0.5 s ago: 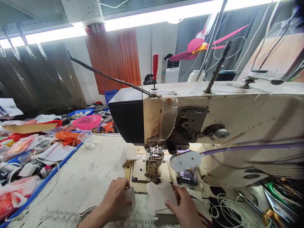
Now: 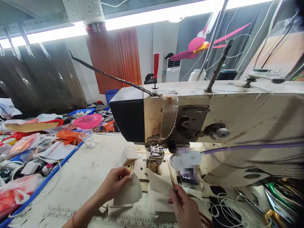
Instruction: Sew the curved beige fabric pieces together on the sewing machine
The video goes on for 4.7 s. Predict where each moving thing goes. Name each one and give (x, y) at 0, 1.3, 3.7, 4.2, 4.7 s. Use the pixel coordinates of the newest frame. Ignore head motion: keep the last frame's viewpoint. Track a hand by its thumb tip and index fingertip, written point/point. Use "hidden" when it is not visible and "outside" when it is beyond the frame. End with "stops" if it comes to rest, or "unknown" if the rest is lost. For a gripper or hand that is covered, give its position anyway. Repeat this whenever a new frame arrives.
curved beige fabric piece: (129, 191) (129, 197) (150, 190) (149, 186) (145, 168)
curved beige fabric piece: (160, 184) (163, 191) hidden hidden hidden
left hand: (132, 176)/(131, 180) (130, 190)/(129, 190) (152, 177)/(153, 178) (151, 173)/(151, 174) (151, 157)/(150, 157)
right hand: (169, 189)/(167, 187) (173, 194)/(172, 192) unknown

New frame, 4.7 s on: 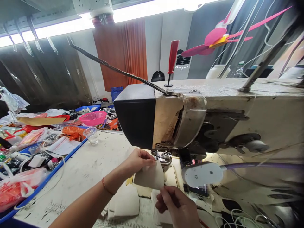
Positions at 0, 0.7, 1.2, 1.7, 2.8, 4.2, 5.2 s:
curved beige fabric piece: (150, 177) (150, 171) (149, 167) stops
left hand: (157, 163)/(155, 163) (155, 160)/(153, 158) (154, 158)/(152, 157) (152, 157)/(149, 160) (150, 176)/(151, 165) stops
right hand: (161, 186)/(160, 194) (157, 180)/(157, 188) unknown

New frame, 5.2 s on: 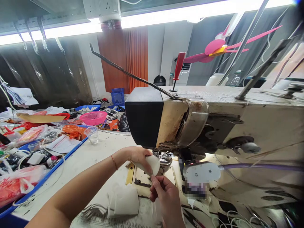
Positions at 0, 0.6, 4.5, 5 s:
curved beige fabric piece: (151, 165) (150, 165) (136, 156) (136, 156)
left hand: (151, 176)/(151, 166) (151, 177)/(152, 169) (126, 185)/(126, 172) (124, 202)/(132, 186)

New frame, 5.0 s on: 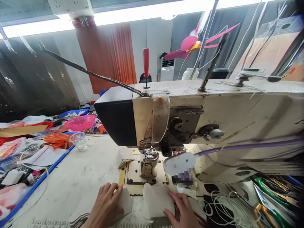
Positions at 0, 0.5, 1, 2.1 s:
curved beige fabric piece: (122, 202) (122, 202) (120, 203) (163, 215)
curved beige fabric piece: (157, 200) (157, 200) (158, 200) (170, 202)
left hand: (117, 204)/(123, 187) (115, 195)/(127, 187) (118, 192)/(124, 191) (159, 198)/(163, 202)
right hand: (169, 205)/(166, 194) (170, 208)/(166, 192) (169, 208)/(164, 187) (167, 206)/(167, 202)

